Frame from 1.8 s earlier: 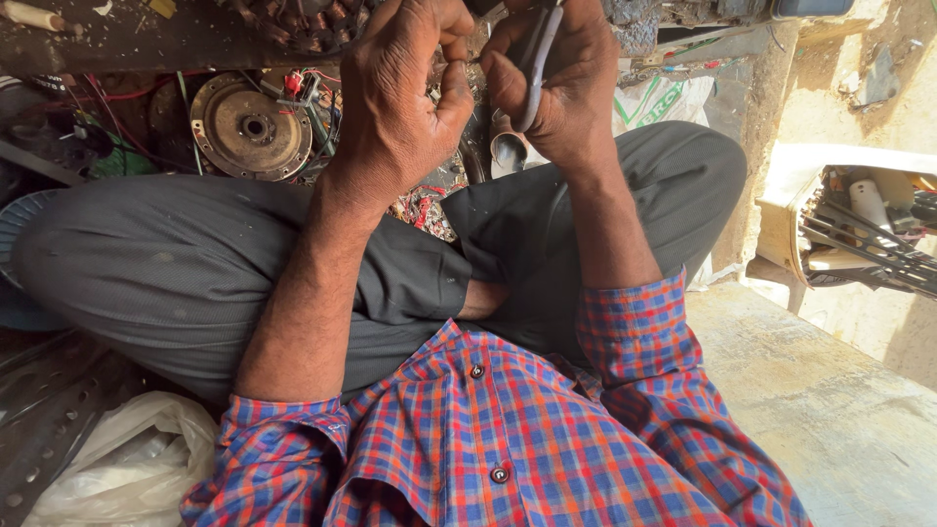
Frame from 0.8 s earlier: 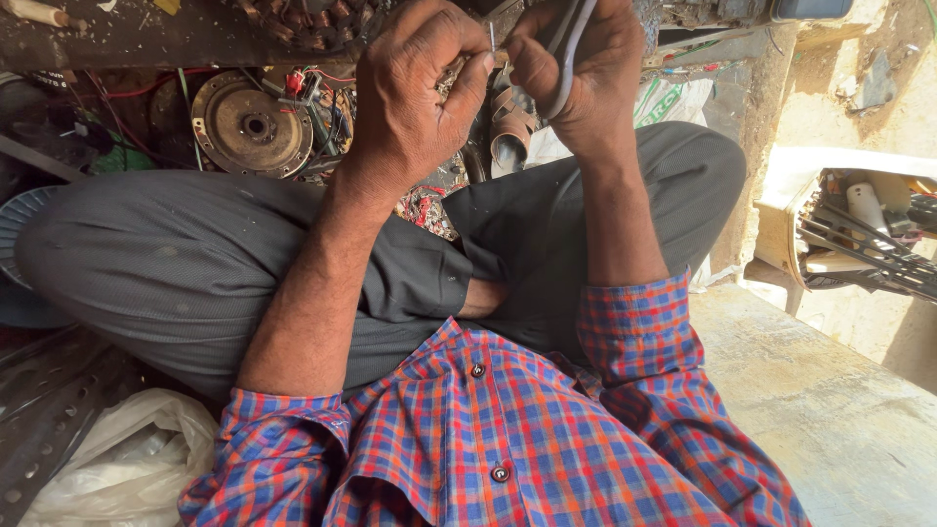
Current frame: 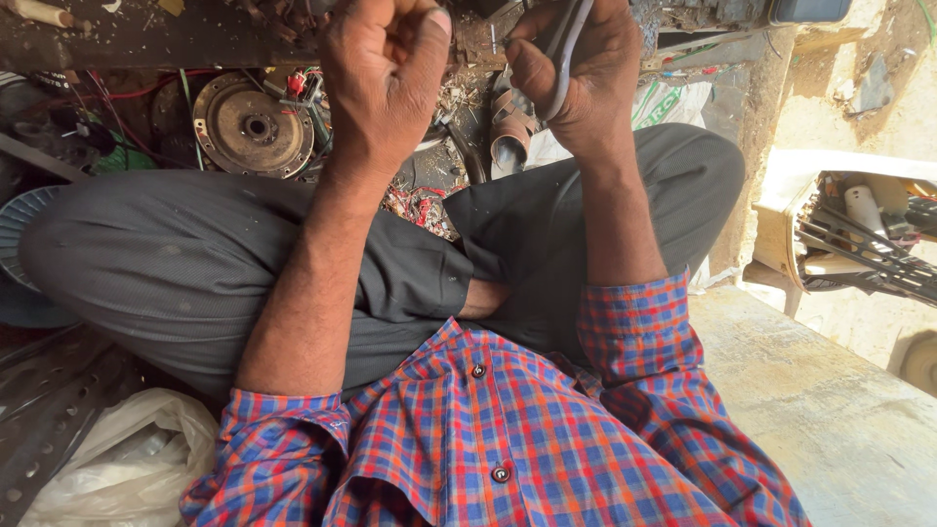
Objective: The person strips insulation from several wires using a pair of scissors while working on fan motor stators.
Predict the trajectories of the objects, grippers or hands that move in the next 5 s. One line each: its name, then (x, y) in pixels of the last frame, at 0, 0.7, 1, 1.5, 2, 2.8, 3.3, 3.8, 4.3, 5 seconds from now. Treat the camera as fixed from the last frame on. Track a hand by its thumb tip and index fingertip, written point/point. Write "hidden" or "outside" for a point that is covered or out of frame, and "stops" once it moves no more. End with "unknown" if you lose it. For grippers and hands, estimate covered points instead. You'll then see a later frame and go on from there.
grey-handled scissors: (575, 22) (571, 26) (569, 28) (575, 24) (580, 23) (582, 21) (578, 22) (610, 20) (589, 23) (587, 25)
left hand: (443, 10)/(440, 22) (489, 49)/(482, 38) (493, 47)/(488, 42) (481, 44)/(477, 45) (498, 46)/(492, 44) (491, 49)/(495, 43) (512, 48)/(507, 35) (494, 36)/(483, 36) (505, 47)/(498, 43) (486, 47)/(507, 7)
right hand: (509, 52)/(538, 18) (505, 56)/(536, 22) (503, 58)/(532, 15) (507, 49)/(538, 7) (526, 37)/(547, 20) (531, 33)/(549, 20) (539, 32)/(545, 28) (560, 20)/(582, 9) (519, 47)/outside (521, 53)/(554, 10)

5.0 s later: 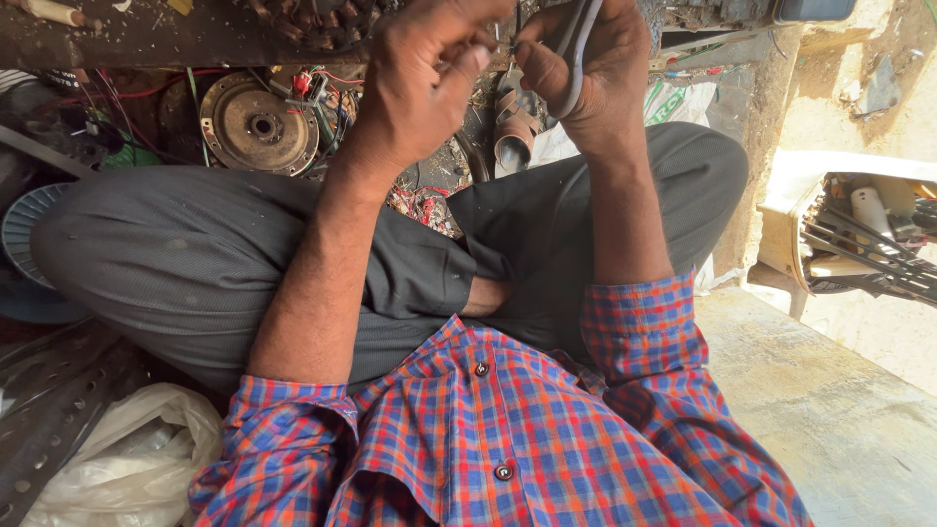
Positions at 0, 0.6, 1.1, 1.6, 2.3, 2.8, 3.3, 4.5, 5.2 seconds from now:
grey-handled scissors: (584, 23) (572, 28) (523, 141) (528, 149) (508, 140) (493, 129) (482, 128) (474, 156) (602, 60)
black insulated wire: (517, 21) (517, 19) (504, 17) (504, 17) (504, 17) (504, 17) (504, 17) (504, 17) outside
left hand: (484, 46)/(504, 6) (504, 40)/(512, 31) (488, 36)/(483, 33) (472, 34)/(470, 40) (464, 27)/(463, 29) (457, 47)/(450, 53) (437, 42)/(436, 36) (396, 17)/(387, 30) (476, 55)/(471, 48)
right hand: (518, 51)/(551, 9) (512, 60)/(534, 22) (507, 227)/(487, 157) (527, 221)/(489, 165) (496, 212)/(469, 153) (470, 205)/(456, 133) (474, 219)/(451, 134) (490, 246)/(446, 157) (559, 124)/(560, 45)

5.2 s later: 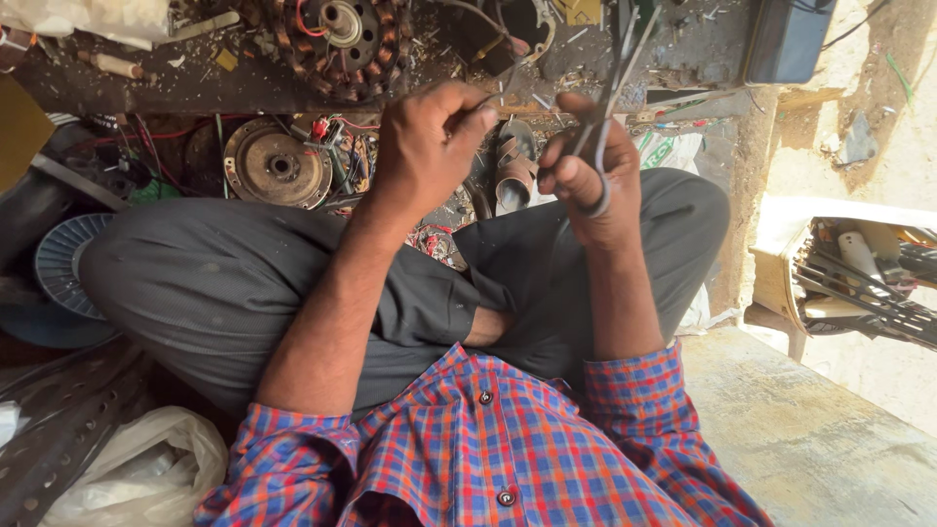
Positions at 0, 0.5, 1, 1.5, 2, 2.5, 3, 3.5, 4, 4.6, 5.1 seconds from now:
grey-handled scissors: (603, 114) (590, 112) (578, 107) (581, 107) (579, 110) (723, 100) (808, 106) (629, 102) (584, 110) (550, 181) (521, 185)
black insulated wire: (511, 62) (521, 70) (523, 84) (526, 88) (524, 90) (640, 86) (759, 81) (591, 100) (518, 87) (528, 80) (532, 80)
left hand: (491, 108)/(487, 101) (501, 136)/(499, 126) (503, 138)/(493, 142) (495, 106)/(494, 107) (514, 133)/(513, 127) (638, 86)/(635, 83) (729, 120)/(725, 112) (557, 114)/(551, 116) (517, 134)/(513, 133) (522, 130)/(521, 129) (527, 125)/(526, 128)
right hand: (565, 169)/(566, 100) (524, 159)/(554, 97) (517, 135)/(547, 96) (529, 134)/(550, 98) (525, 140)/(548, 103) (668, 99)/(709, 73) (759, 107)/(789, 90) (578, 121)/(604, 87) (528, 142)/(555, 109) (489, 228)/(526, 167) (465, 229)/(508, 156)

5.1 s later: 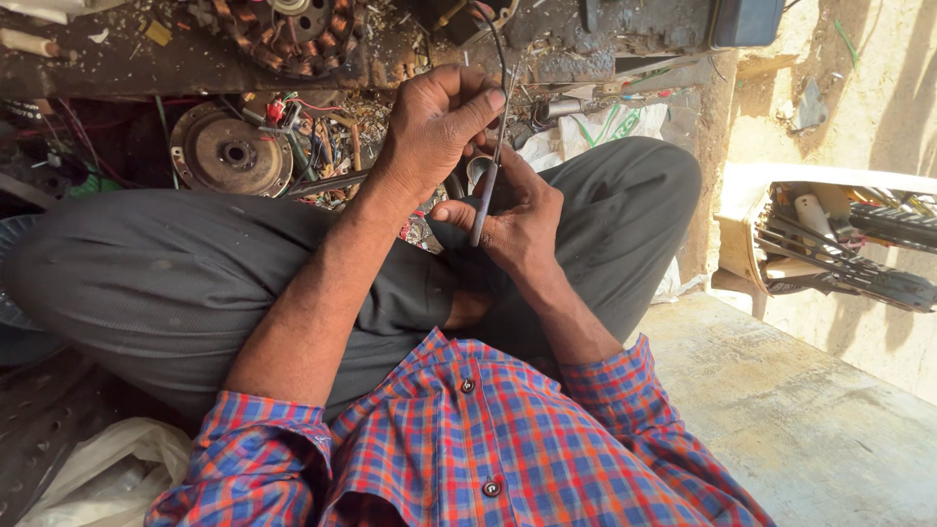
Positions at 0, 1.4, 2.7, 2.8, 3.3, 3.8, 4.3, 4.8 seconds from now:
grey-handled scissors: (495, 161) (495, 153) (544, 124) (543, 122) (509, 157) (498, 165) (539, 136) (521, 47)
black insulated wire: (499, 50) (501, 48) (487, 52) (487, 50) (475, 44) (477, 50) (480, 51) (459, 68)
left hand: (497, 98)/(496, 102) (494, 92)/(493, 96) (477, 103)/(468, 95) (482, 102)/(469, 94) (450, 87)/(449, 84) (447, 84)/(449, 80) (455, 103)/(447, 80) (445, 77)/(448, 65)
right hand: (440, 211)/(480, 132) (440, 211)/(480, 132) (501, 147)/(509, 118) (501, 148)/(509, 119) (498, 235)/(473, 157) (445, 214)/(487, 130) (478, 178)/(514, 120) (462, 70)/(500, 12)

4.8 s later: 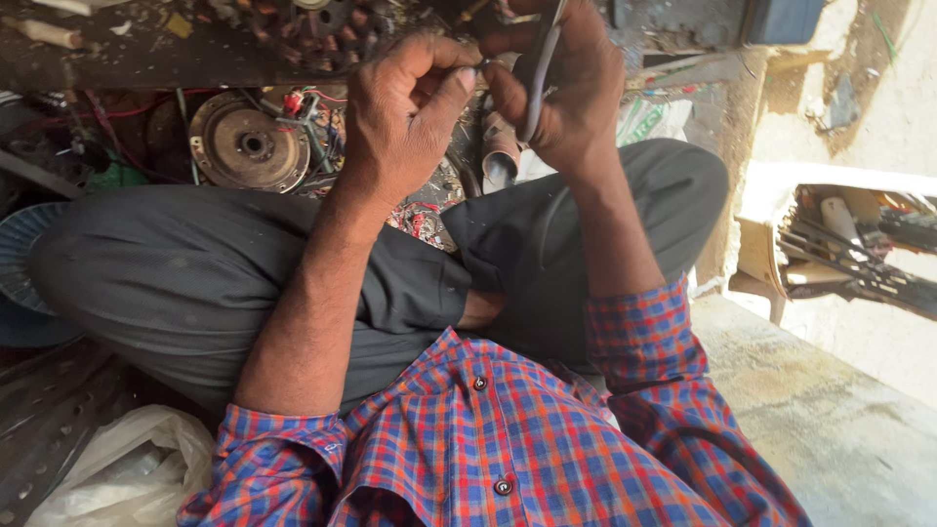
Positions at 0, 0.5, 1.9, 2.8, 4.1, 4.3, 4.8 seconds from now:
grey-handled scissors: (548, 41) (552, 35) (513, 162) (500, 137) (590, 89) (591, 84) (584, 87)
black insulated wire: (483, 62) hidden hidden hidden (498, 48) stops
left hand: (469, 70)/(472, 58) (472, 65)/(463, 52) (462, 43)/(451, 29) (475, 59)/(461, 52) (479, 82)/(459, 65) (467, 76)/(455, 63) (457, 63)/(483, 21)
right hand: (486, 64)/(528, 4) (510, 36)/(517, 28) (508, 246)/(476, 179) (481, 216)/(463, 130) (571, 153)/(548, 71) (530, 123)/(555, 61) (515, 127)/(554, 60)

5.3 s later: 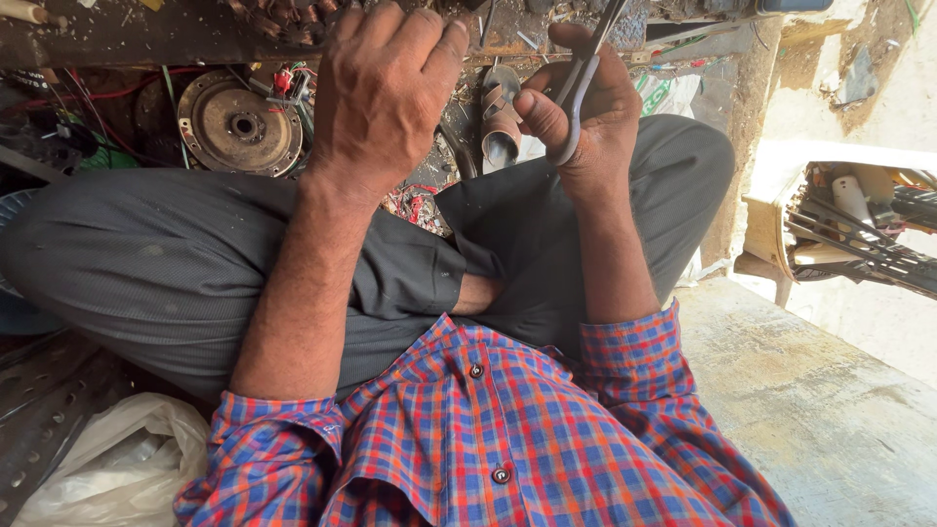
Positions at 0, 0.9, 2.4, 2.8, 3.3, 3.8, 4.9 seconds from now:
grey-handled scissors: (586, 62) (585, 57) (548, 16) (557, 12) (596, 98) (539, 98) (539, 99)
black insulated wire: (488, 18) (488, 18) hidden hidden (524, 8) hidden hidden
left hand: (443, 52)/(453, 19) (454, 47)/(458, 23) (455, 25)/(459, 12) (473, 45)/(489, 29) (491, 45)/(506, 39) (515, 65)/(525, 52) (514, 70)/(523, 57)
right hand: (514, 101)/(555, 30) (514, 103)/(555, 35) (499, 22)/(517, 11) (518, 51)/(529, 28) (527, 121)/(586, 78) (478, 155)/(555, 79) (485, 171)/(548, 86)

